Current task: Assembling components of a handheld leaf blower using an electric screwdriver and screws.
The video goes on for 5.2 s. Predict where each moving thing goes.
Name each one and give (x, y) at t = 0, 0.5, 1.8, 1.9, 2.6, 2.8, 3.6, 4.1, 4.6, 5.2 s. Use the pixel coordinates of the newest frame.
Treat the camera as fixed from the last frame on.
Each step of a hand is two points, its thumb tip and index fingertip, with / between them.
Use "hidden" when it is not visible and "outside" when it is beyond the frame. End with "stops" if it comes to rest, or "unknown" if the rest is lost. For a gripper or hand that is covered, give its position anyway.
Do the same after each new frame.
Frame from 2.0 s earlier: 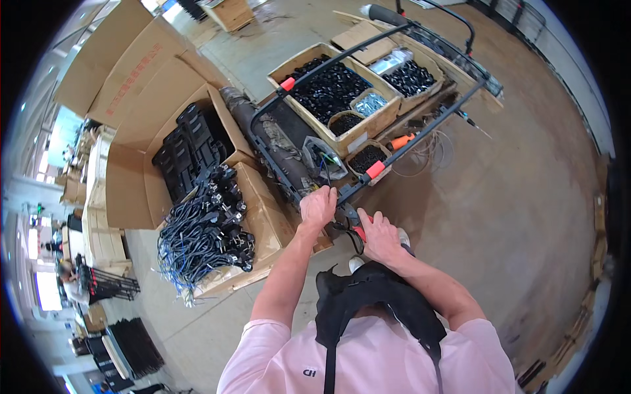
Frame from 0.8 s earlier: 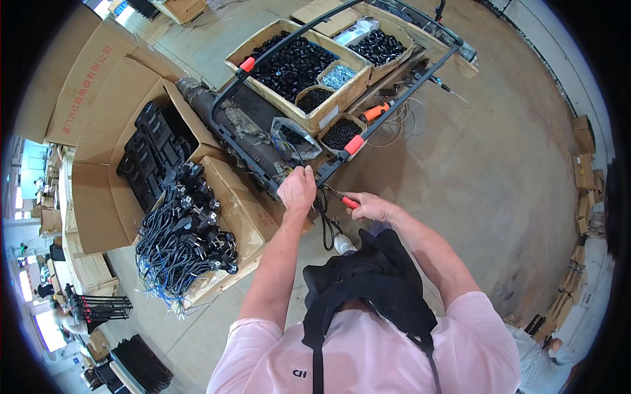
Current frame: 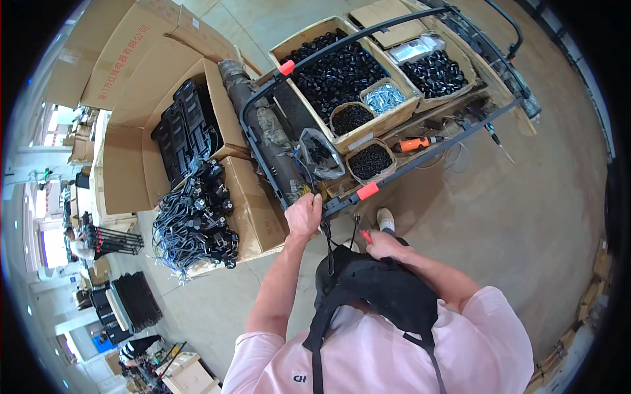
red-handled pliers: (364, 233) (350, 192) stops
black vented plastic cover: hidden hidden (174, 107) (174, 105) (283, 158) (284, 157) (274, 154) stops
left hand: (319, 195)/(313, 205) (324, 196)/(318, 204) (158, 132)/(158, 135) (160, 133)/(160, 135) (293, 205)/(279, 202) (295, 205)/(281, 201) (352, 157)/(351, 152) (363, 182)/(377, 171) (369, 178)/(372, 172) (377, 163)/(376, 168)
right hand: (368, 247)/(367, 239) (347, 199)/(349, 191) (395, 170)/(392, 166) (387, 160)/(384, 155) (308, 172)/(308, 163) (311, 173)/(310, 163) (406, 138)/(400, 136) (452, 199)/(448, 199) (406, 168)/(404, 171) (399, 146)/(402, 154)

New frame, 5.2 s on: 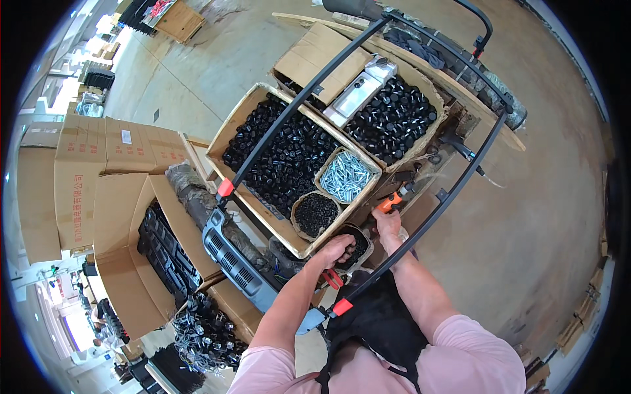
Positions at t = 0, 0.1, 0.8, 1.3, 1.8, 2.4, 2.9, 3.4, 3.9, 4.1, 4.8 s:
orange power screwdriver: (391, 201) (393, 199) (444, 228) (471, 244) (369, 315) (298, 340) (238, 327) (211, 314) stops
handful of black screws: (348, 250) (348, 251) (347, 253) (321, 247) (331, 291) (304, 297) (279, 295) hidden hidden hidden hidden
left hand: (354, 240)/(354, 245) (355, 240)/(355, 246) (353, 240)/(356, 244) (318, 230)/(326, 234) (307, 282)/(319, 280) (283, 293)/(292, 289) (263, 292)/(270, 288) (263, 304)/(262, 297) (260, 295)/(256, 288) (266, 294)/(256, 288) (266, 295)/(259, 288)
right hand: (374, 209)/(379, 215) (380, 207)/(386, 210) (431, 230)/(436, 216) (447, 241)/(458, 208) (365, 296)/(351, 269) (310, 320)/(291, 299) (254, 314)/(236, 296) (226, 306)/(211, 289) unknown

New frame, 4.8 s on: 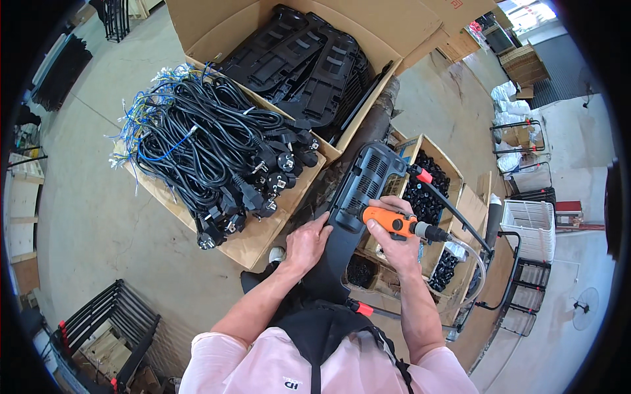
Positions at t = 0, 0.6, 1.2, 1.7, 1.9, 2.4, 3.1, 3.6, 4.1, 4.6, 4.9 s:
orange power screwdriver: (391, 222) (391, 222) (378, 216) (372, 207) (371, 205) (416, 268) (419, 313) (406, 327) (395, 333) (387, 334) (395, 331)
handful of black screws: hidden hidden hidden (327, 260) (334, 277) (341, 283) (352, 314) (345, 312) (341, 315) (333, 321) hidden
left hand: (329, 230)/(325, 215) (330, 227)/(326, 214) (331, 226)/(326, 214) (326, 246)/(334, 248) (335, 262)/(344, 265) (342, 268)/(351, 271) (355, 301)/(361, 302) (347, 293)/(353, 299) (342, 299)/(350, 301) (334, 304)/(343, 307) (314, 305)/(321, 303)
right hand: (370, 223)/(384, 201) (369, 223)/(383, 200) (358, 219)/(370, 196) (353, 213)/(359, 195) (352, 212)/(359, 193) (399, 271)/(414, 247) (408, 319)/(418, 298) (392, 330)/(403, 312) (379, 337)/(392, 320) (371, 338)/(382, 321) (378, 334)/(391, 317)

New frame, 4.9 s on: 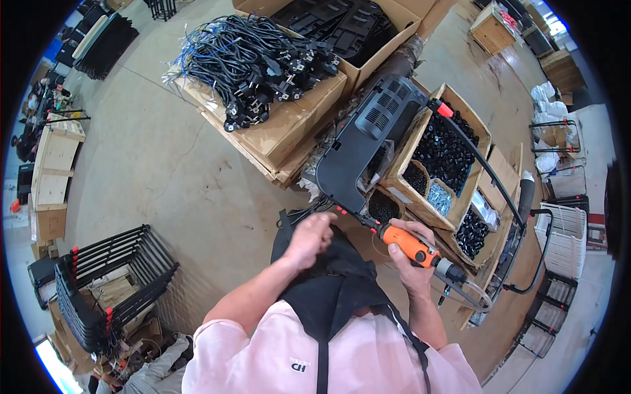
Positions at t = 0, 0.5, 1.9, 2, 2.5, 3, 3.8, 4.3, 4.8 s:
orange power screwdriver: (412, 246) (411, 242) (404, 226) (401, 227) (389, 231) (381, 220) (361, 209) (365, 209) (382, 190)
handful of black screws: hidden hidden (335, 229) (336, 227) (337, 222) (340, 223) (332, 228) (324, 212) (330, 192)
left hand: (326, 217)/(335, 219) (324, 178)/(314, 166) (337, 212)/(347, 213) (337, 209)/(346, 213) (337, 201)/(344, 206) (337, 206)/(350, 211) (337, 209)/(344, 215) (324, 189)/(331, 197) (332, 171)/(340, 177)
right hand: (391, 248)/(407, 225) (392, 244)/(408, 220) (383, 229)/(394, 204) (382, 230)/(394, 205) (368, 233)/(379, 209) (362, 223)/(372, 199) (344, 213)/(347, 192) (344, 212)/(351, 186) (360, 193)/(373, 168)

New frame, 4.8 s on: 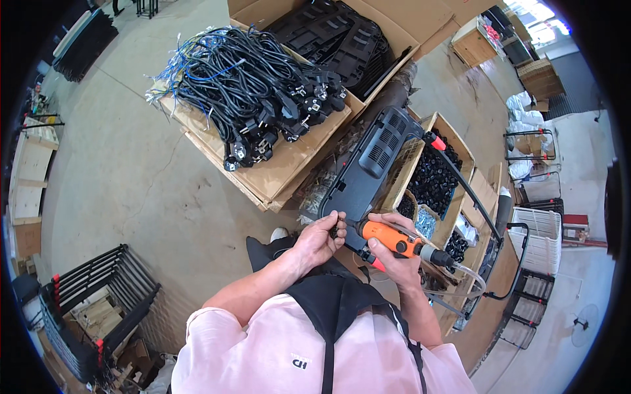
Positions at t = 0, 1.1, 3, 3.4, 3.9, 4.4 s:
orange power screwdriver: (392, 239) (364, 207) (468, 138) (454, 129) (450, 125) (459, 130)
handful of black screws: (333, 231) (331, 243) (398, 220) (396, 202) (404, 167) (407, 147)
left hand: (334, 211)/(342, 217) (338, 223)/(348, 228) (404, 204)/(407, 206) (399, 185)/(403, 189) (403, 149)/(409, 155) (403, 130)/(409, 135)
right hand: (371, 242)/(384, 218) (346, 209)/(352, 192) (458, 137)/(463, 127) (445, 130)/(447, 120) (440, 128)/(442, 122) (449, 131)/(452, 117)

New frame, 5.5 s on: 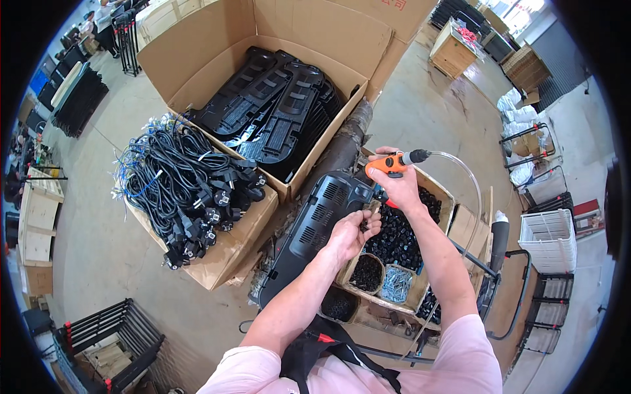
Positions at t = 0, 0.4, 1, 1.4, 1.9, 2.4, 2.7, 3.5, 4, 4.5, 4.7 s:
orange power screwdriver: (388, 164) (380, 159) (376, 159) (381, 187) (368, 180) (342, 168) (339, 168) (334, 154) (457, 239) (450, 297) (440, 284)
handful of black screws: (364, 226) (355, 235) (346, 226) (339, 208) (340, 206) (345, 235) (347, 260) (323, 285) hidden hidden hidden
left hand: (360, 210)/(370, 212) (353, 216)/(363, 218) (345, 206)/(354, 209) (328, 190)/(338, 191) (327, 190)/(341, 191) (339, 222)/(351, 222) (344, 245)/(355, 242) (324, 271)/(334, 273) (344, 296)/(339, 293) (369, 247)/(364, 234) (362, 244)/(360, 233)
right hand: (371, 171)/(378, 152) (365, 169)/(369, 159) (363, 169)/(367, 155) (363, 195)/(369, 169) (347, 188)/(355, 163) (326, 179)/(331, 160) (324, 179)/(328, 166) (319, 173)/(328, 156) (441, 244)/(450, 223) (443, 294)/(450, 282) (432, 280)/(438, 270)

